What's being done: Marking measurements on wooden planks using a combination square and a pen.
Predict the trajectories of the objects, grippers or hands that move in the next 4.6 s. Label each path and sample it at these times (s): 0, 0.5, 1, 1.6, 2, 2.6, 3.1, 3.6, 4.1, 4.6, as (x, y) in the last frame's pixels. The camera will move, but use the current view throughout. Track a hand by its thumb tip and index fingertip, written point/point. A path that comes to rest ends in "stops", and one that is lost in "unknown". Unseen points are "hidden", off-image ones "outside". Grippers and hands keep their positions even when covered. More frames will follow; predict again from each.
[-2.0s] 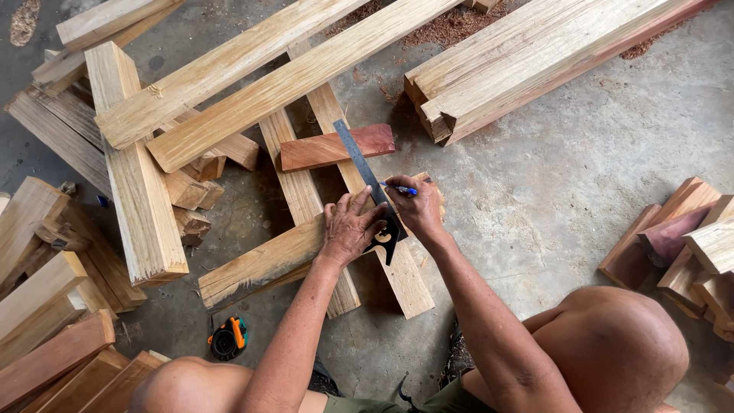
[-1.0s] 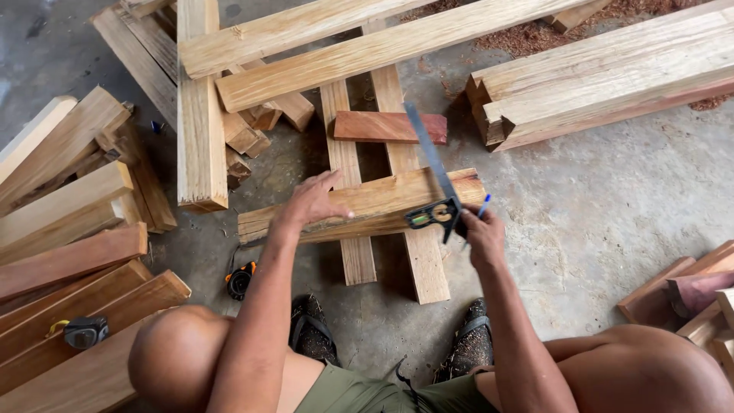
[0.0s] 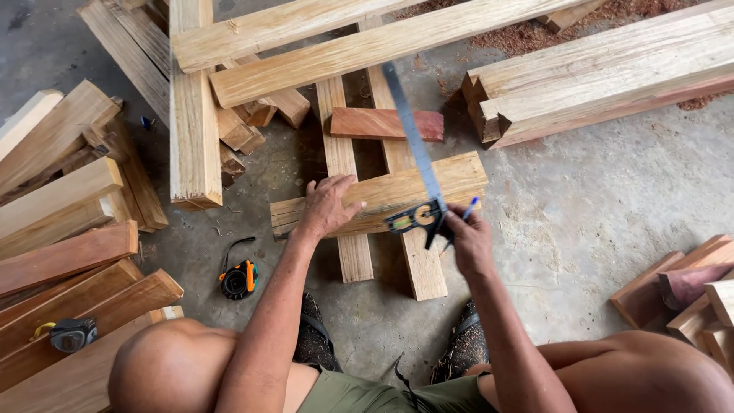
combination square with black head: (427, 172) (375, 183) stops
pen with blue cap: (462, 220) (406, 234) (405, 230) (406, 231) (417, 218) (419, 208) (415, 207) (412, 207) (413, 203) (409, 180)
left hand: (365, 214)/(354, 177) (379, 228)/(374, 188) (378, 217)/(379, 196) stops
right hand: (448, 214)/(444, 206) (392, 226)/(389, 221) (394, 223)/(390, 213) (395, 225)/(391, 212) (408, 215)/(400, 211) (408, 206)/(409, 201) (403, 205)/(406, 201) (401, 205)/(403, 200) (403, 201)/(404, 197) (398, 178)/(400, 174)

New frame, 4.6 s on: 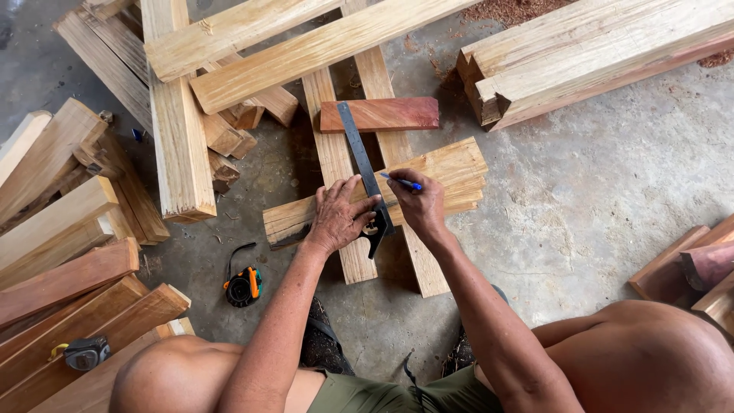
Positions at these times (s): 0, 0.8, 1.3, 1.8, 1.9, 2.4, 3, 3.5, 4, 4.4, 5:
combination square with black head: (368, 180) (368, 179) (369, 181) (349, 195) (347, 194) (357, 185) (352, 187) (340, 191) (349, 185) stops
pen with blue cap: (403, 181) (398, 179) (430, 187) (386, 237) (383, 237) (393, 235) (386, 236) (376, 241) (385, 239) stops
left hand: (374, 217)/(378, 201) (373, 216)/(378, 199) (375, 216)/(378, 201) (352, 231)/(345, 195) (351, 232)/(345, 195) (361, 226)/(360, 198) (353, 228)/(353, 202) (341, 233)/(338, 198) (352, 228)/(351, 202) stops
right hand: (390, 181)/(393, 175) (387, 176)/(391, 174) (416, 188)/(412, 199) (374, 235)/(369, 228) (371, 236)/(366, 229) (380, 232)/(376, 223) (372, 234)/(368, 227) (362, 239)/(358, 231) (371, 236)/(367, 227) (371, 234)/(367, 221) (371, 234)/(367, 221)

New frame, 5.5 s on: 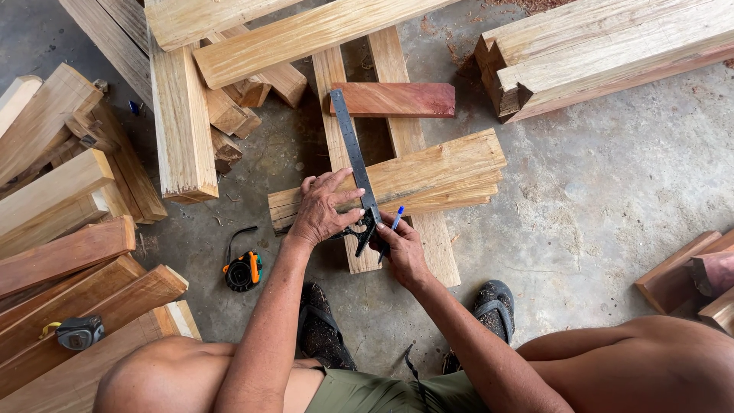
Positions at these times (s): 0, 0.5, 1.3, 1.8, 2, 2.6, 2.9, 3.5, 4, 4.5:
combination square with black head: (360, 173) (361, 175) (358, 173) (359, 174) (361, 172) (361, 172) (362, 173) (362, 172) (260, 158) (310, 185)
pen with blue cap: (393, 228) (416, 188) (389, 185) (399, 184) (403, 206) (404, 215) (399, 211) (394, 235) (344, 197) (366, 210)
left hand: (360, 217)/(362, 196) (360, 218)/(361, 197) (359, 219)/(363, 197) (363, 220)/(364, 198) (363, 219)/(366, 197) (364, 218)/(366, 196) (364, 218)/(366, 196) (359, 217)/(362, 195) (272, 175)/(285, 166) (322, 192)/(329, 188)
right hand: (380, 225)/(376, 213) (408, 179)/(403, 179) (380, 185)/(378, 179) (388, 186)/(386, 178) (394, 205)/(393, 198) (393, 212)/(391, 206) (391, 211)/(389, 204) (378, 219)/(370, 218) (321, 219)/(329, 175) (364, 220)/(353, 195)

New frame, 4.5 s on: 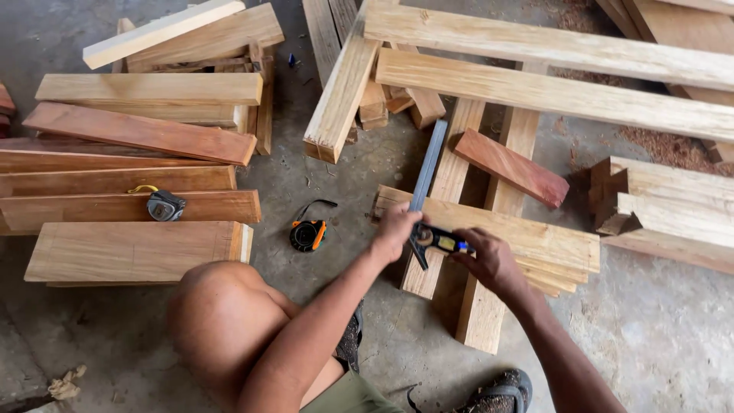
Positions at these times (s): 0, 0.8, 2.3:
combination square with black head: (419, 201) (401, 197) (398, 196)
pen with blue cap: (460, 247) (444, 249) (444, 252)
left hand: (421, 211)/(427, 212) (432, 233)/(440, 206) (439, 253)/(436, 208)
right hand: (453, 254)/(456, 229) (431, 254)/(434, 233) (430, 257)/(433, 232)

